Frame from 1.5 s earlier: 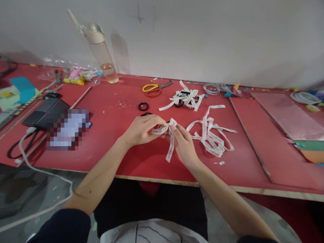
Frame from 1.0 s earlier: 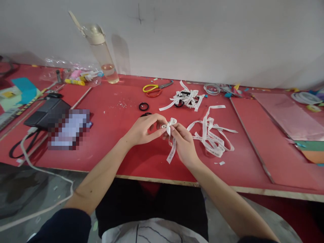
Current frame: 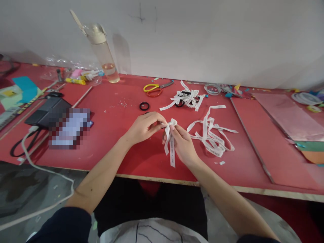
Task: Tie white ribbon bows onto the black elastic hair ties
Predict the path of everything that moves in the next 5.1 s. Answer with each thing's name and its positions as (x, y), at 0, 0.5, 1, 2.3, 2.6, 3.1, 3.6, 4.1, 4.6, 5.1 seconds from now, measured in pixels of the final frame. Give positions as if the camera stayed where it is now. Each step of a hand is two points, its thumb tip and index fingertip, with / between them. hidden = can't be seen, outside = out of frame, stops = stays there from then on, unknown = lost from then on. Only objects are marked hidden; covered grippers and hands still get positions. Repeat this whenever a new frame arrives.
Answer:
left hand: (166, 126)/(165, 126) (165, 124)/(163, 125) (165, 119)/(161, 121) (166, 128)/(170, 131) (166, 127)/(169, 130) (171, 128)/(168, 123) (171, 127)/(169, 126) stops
right hand: (170, 125)/(165, 132) (168, 126)/(162, 130) (169, 126)/(167, 130) (175, 123)/(174, 123) (175, 124)/(176, 124) (174, 125)/(174, 124) (173, 124)/(173, 126) (173, 124)/(172, 126) (174, 126)/(171, 127) (173, 128)/(171, 129)

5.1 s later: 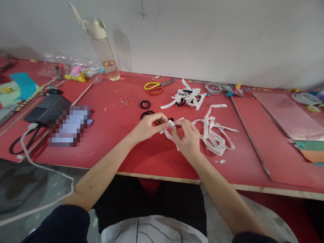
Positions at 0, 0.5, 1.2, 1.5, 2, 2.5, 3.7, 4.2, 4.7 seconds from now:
left hand: (173, 124)/(169, 126) (174, 125)/(169, 127) (174, 126)/(169, 128) (174, 127)/(169, 128) (173, 125)/(168, 126) (172, 125)/(167, 125) (171, 119)/(163, 119) (172, 118)/(164, 122) (175, 124)/(169, 124)
right hand: (174, 126)/(173, 127) (176, 125)/(174, 126) (177, 126)/(176, 127) (176, 126)/(173, 124) (174, 125)/(175, 126) (174, 125)/(174, 122) (166, 131)/(169, 130) (168, 129)/(169, 132) (171, 128)/(172, 131)

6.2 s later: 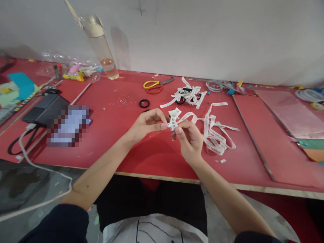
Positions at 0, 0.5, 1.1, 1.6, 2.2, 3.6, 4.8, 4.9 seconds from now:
white ribbon bow on black hair tie: (173, 121) (172, 121) (169, 121) (168, 120) (167, 118) (166, 119) (169, 122) (168, 121)
left hand: (169, 126)/(164, 125) (170, 124)/(167, 121) (171, 123)/(171, 120) (171, 121)/(170, 119) (170, 122)/(169, 119) (168, 121)/(167, 119) (166, 124)/(167, 122) (164, 123)/(165, 121)
right hand: (178, 128)/(175, 132) (173, 128)/(171, 131) (169, 127)/(168, 128) (167, 126)/(167, 128) (166, 125)/(166, 128) (166, 125)/(166, 129) (176, 120)/(181, 113) (180, 117)/(182, 115)

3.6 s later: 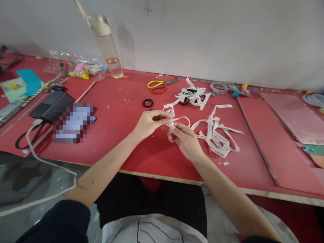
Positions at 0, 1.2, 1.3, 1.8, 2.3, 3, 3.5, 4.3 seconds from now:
white ribbon bow on black hair tie: (171, 119) (173, 122) (173, 121) (168, 113) (174, 121) (174, 123) stops
left hand: (173, 121)/(171, 119) (170, 124)/(171, 122) (168, 122)/(169, 121) (165, 115)/(164, 113) (174, 123)/(170, 122) (174, 126)/(172, 123) (171, 113)/(174, 120) (175, 125)/(170, 122)
right hand: (170, 125)/(170, 129) (181, 120)/(185, 114) (185, 118)/(186, 116) (189, 117)/(186, 117) (177, 123)/(180, 118) (177, 123)/(177, 122) (178, 122)/(177, 122) (179, 124)/(177, 125)

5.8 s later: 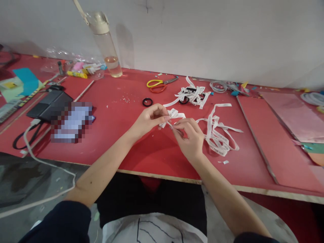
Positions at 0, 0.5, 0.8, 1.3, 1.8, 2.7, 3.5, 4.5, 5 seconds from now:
white ribbon bow on black hair tie: (170, 117) (172, 117) (173, 117) (172, 118) (172, 119) (178, 121) (179, 121) (174, 119) (174, 119)
left hand: (173, 118)/(167, 117) (174, 119)/(174, 117) (175, 121)/(176, 118) (174, 120)/(174, 117) (176, 121)/(173, 119) (172, 123)/(175, 121) (173, 124)/(170, 123) stops
right hand: (175, 125)/(174, 130) (169, 128)/(171, 127) (172, 126)/(171, 128) (173, 127)/(173, 129) (173, 128)/(173, 131) (178, 119)/(177, 124) (179, 121)/(182, 123) (202, 121)/(197, 129) (182, 119)/(182, 122)

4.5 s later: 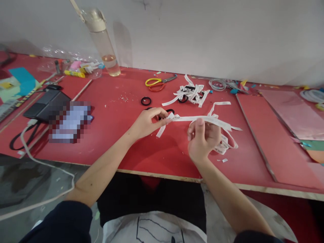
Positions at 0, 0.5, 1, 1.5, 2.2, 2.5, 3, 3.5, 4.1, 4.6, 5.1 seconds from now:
right hand: (200, 119)/(195, 128) (180, 118)/(180, 121) (182, 119)/(182, 124) (182, 123)/(182, 122) (172, 122)/(172, 122) (176, 122)/(174, 121) (177, 123)/(176, 121) (176, 121)/(175, 123) (174, 119)/(175, 120) (179, 117)/(179, 120) (175, 118)/(173, 121)

